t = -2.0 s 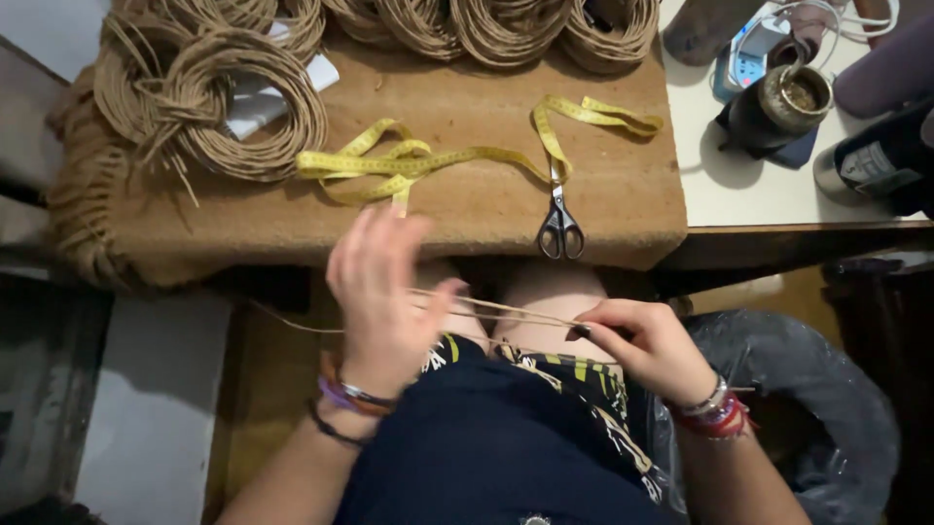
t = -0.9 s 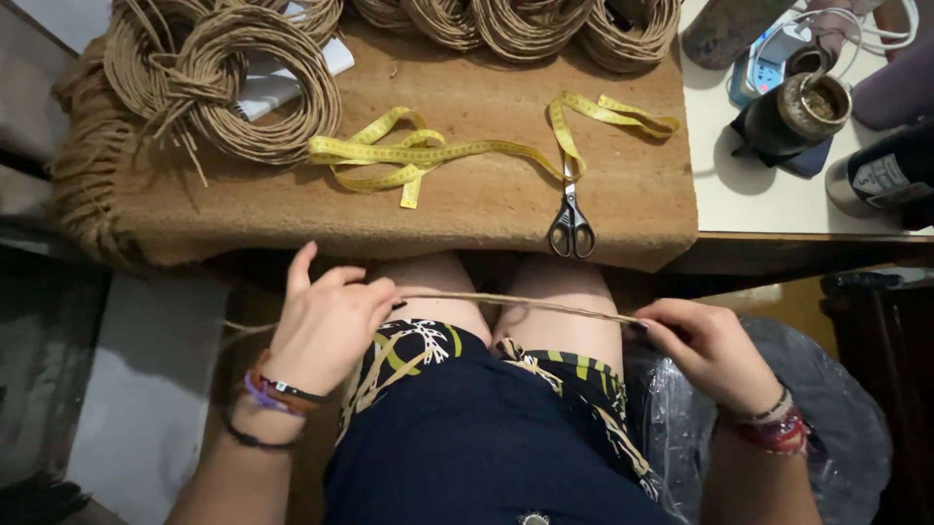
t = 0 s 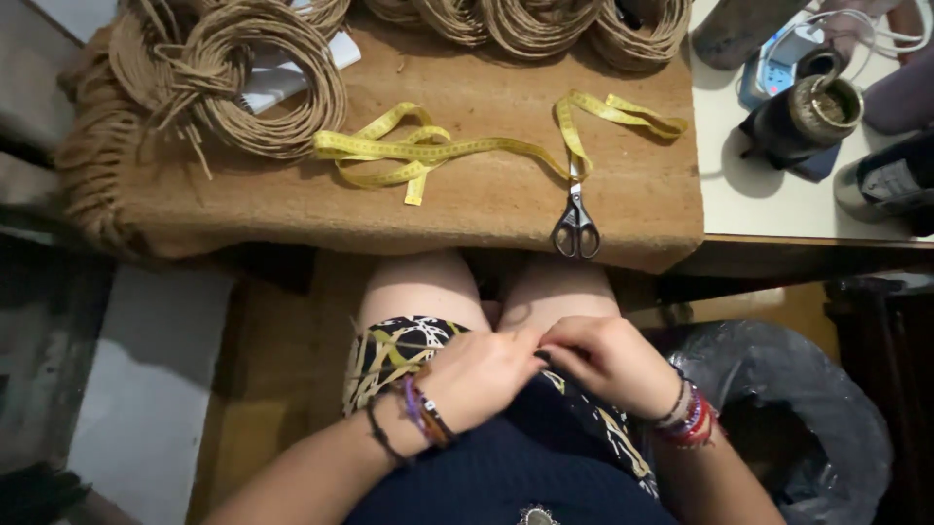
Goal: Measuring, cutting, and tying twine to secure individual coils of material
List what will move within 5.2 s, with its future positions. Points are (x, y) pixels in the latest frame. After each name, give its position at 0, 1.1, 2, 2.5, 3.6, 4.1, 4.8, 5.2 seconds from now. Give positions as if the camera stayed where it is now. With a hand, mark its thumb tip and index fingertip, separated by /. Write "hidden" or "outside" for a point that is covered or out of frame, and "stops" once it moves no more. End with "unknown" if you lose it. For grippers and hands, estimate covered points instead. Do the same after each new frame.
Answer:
length of tan twine: (537, 350) (524, 282) (547, 332) (524, 333) (530, 326) (545, 331) (508, 257) (550, 273)
left hand: (543, 365)/(530, 346) (532, 302)/(551, 284) (527, 336)/(520, 323) (513, 364)/(513, 272) (521, 355)/(532, 284) (540, 349)/(546, 293) (531, 280)/(546, 272) (563, 348)/(545, 348)
right hand: (541, 355)/(544, 360) (541, 293)/(523, 277) (583, 335)/(585, 343) (584, 343)/(592, 346) (553, 333)/(557, 338) (547, 328)/(545, 317) (561, 292)/(530, 248) (568, 290)/(573, 320)

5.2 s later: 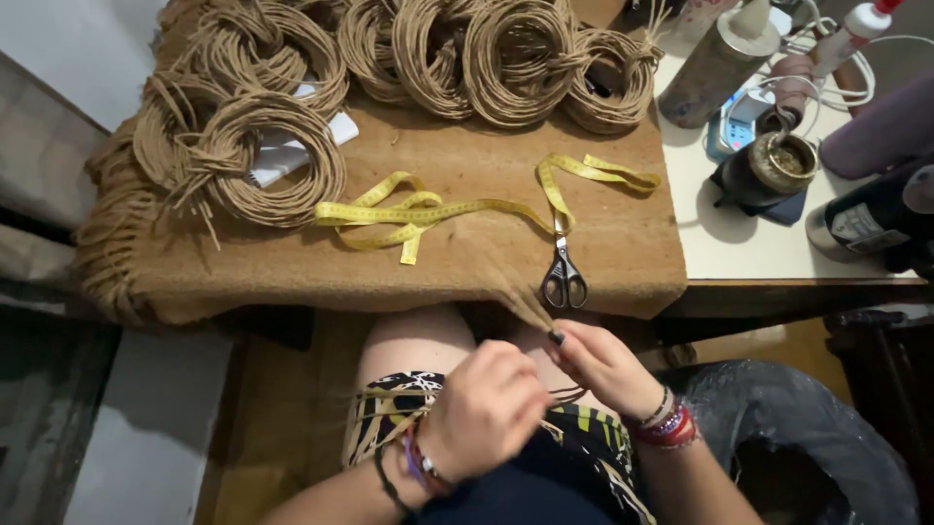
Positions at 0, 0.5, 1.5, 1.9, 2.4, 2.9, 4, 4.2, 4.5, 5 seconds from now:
length of tan twine: (537, 319) (516, 347) (539, 374) (509, 334) (520, 354) (512, 310) (523, 386) (513, 351) (507, 355) (503, 328)
left hand: (551, 392)/(536, 393) (472, 356)/(447, 358) (541, 405)/(543, 342) (432, 349)/(423, 349) (483, 376)/(477, 348) (512, 339)/(534, 321) (542, 405)/(520, 366) (447, 358)/(455, 351) (453, 356)/(430, 300) (390, 342)/(380, 343)
right hand: (557, 335)/(564, 364) (604, 363)/(614, 371) (544, 381)/(548, 377) (605, 361)/(618, 362) (583, 356)/(598, 365) (547, 324)/(530, 317) (518, 395)/(528, 389) (602, 367)/(608, 375) (600, 373)/(602, 372) (621, 361)/(632, 366)

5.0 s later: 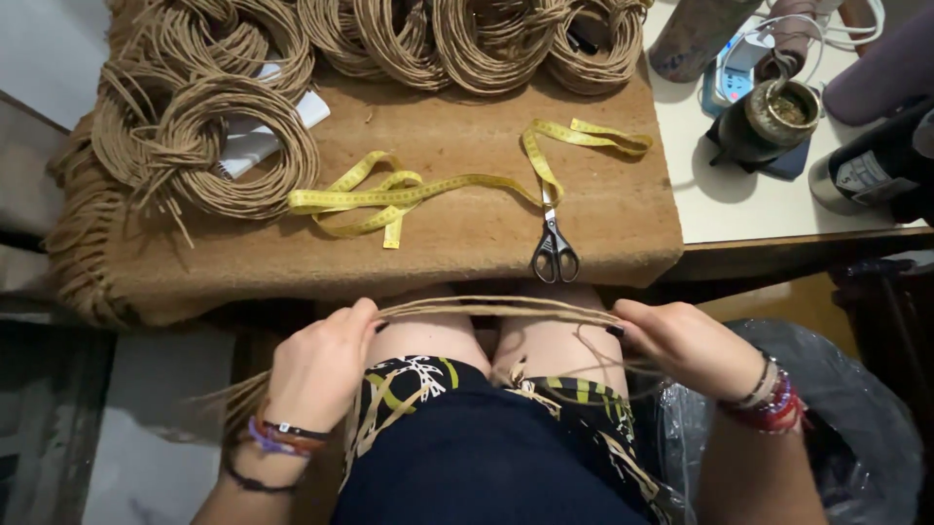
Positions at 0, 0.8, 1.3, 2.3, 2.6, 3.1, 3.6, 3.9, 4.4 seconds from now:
length of tan twine: (493, 306) (502, 357) (502, 323) (419, 268) (432, 276) (448, 304) (473, 301) (476, 298) (464, 295)
black-handled scissors: (552, 242) (552, 242) (552, 242) (571, 305) (515, 288) (500, 293) (494, 315) (491, 314) (512, 222)
left hand: (376, 329)/(366, 330) (486, 376)/(477, 351) (458, 345)/(450, 347) (365, 317)/(362, 321) (373, 328)/(377, 324) (419, 368)/(424, 351) (464, 313)/(464, 341) (467, 315)/(461, 343) (452, 302)/(451, 330)
right hand: (617, 332)/(629, 336) (523, 360)/(528, 351) (558, 304)/(551, 306) (581, 350)/(571, 316) (518, 315)/(502, 313) (500, 325)/(500, 325) (514, 353)/(509, 341) (498, 359)/(493, 345) (539, 249)/(537, 238)

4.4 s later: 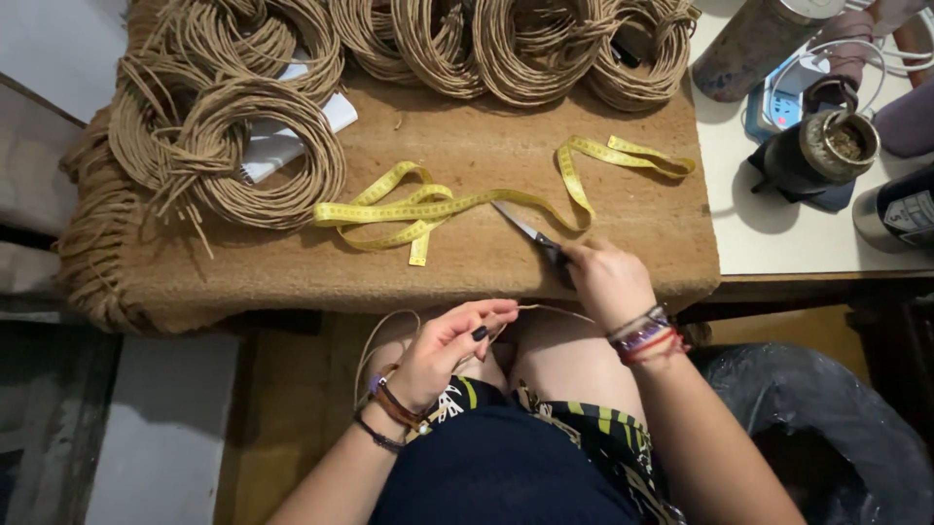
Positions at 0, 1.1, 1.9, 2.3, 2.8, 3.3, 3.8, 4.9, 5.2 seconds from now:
length of tan twine: (496, 324) (512, 321) (551, 379) (557, 358) (550, 408) (525, 348) (556, 365) (544, 373) (559, 365)
left hand: (484, 331)/(480, 359) (507, 308)/(526, 319) (565, 420)/(556, 338) (514, 390)/(493, 383) (526, 430)/(535, 365) (376, 354)/(368, 357) (505, 389)/(507, 386) (447, 388)/(450, 337) (505, 389)/(504, 390)
right hand: (568, 270)/(566, 258) (535, 364)/(529, 364) (564, 379)/(570, 384) (639, 366)/(621, 362) (610, 410)/(611, 411) (706, 378)/(696, 375) (634, 381)/(616, 372) (651, 389)/(645, 379) (624, 381)/(618, 372)

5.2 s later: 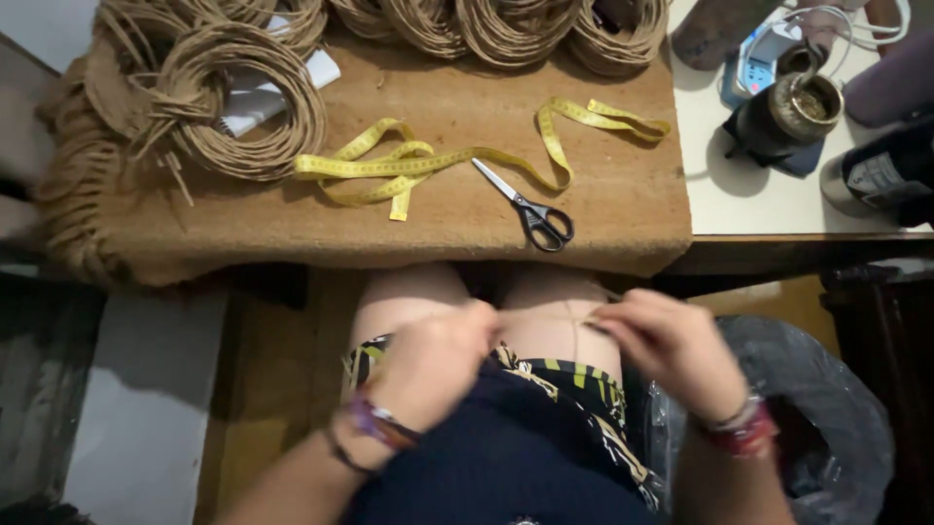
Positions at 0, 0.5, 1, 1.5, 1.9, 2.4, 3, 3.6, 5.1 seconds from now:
length of tan twine: (537, 315) (549, 337) (515, 312) (520, 311) (530, 315) (520, 310) (500, 318) (498, 310) (544, 332)
left hand: (485, 339)/(484, 341) (556, 378)/(549, 316) (414, 329)/(415, 295) (434, 324)/(430, 323) (510, 340)/(507, 340) (479, 334)/(468, 341) (466, 324)/(474, 325) (393, 332)/(407, 277) (510, 345)/(528, 337)
right hand: (599, 328)/(593, 321) (556, 356)/(549, 346) (636, 320)/(631, 313) (620, 316)/(611, 317) (582, 313)/(564, 298) (569, 300)/(563, 300) (524, 330)/(506, 284) (599, 322)/(587, 323) (586, 333)/(579, 328)

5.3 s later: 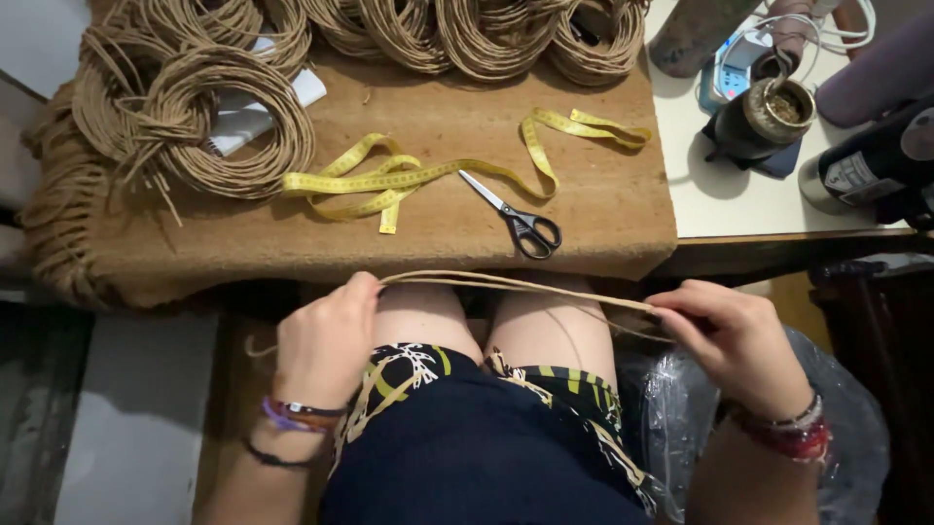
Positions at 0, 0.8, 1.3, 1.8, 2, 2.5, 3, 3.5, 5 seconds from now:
length of tan twine: (504, 283) (524, 337) (520, 325) (500, 315) (529, 323) (526, 339) (525, 338) (521, 336) (519, 330)
left hand: (372, 297)/(372, 296) (521, 358)/(520, 302) (493, 353)/(500, 281) (467, 334)/(449, 295) (496, 342)/(497, 342) (519, 343)/(516, 344) (517, 343)/(519, 335) (518, 347)/(514, 333) (510, 363)/(516, 330)
right hand: (656, 315)/(650, 310) (533, 350)/(533, 341) (548, 335)/(547, 334) (592, 322)/(587, 319) (559, 331)/(557, 325) (544, 337)/(540, 331) (542, 339)/(539, 336) (528, 344)/(514, 327) (531, 337)/(529, 330)

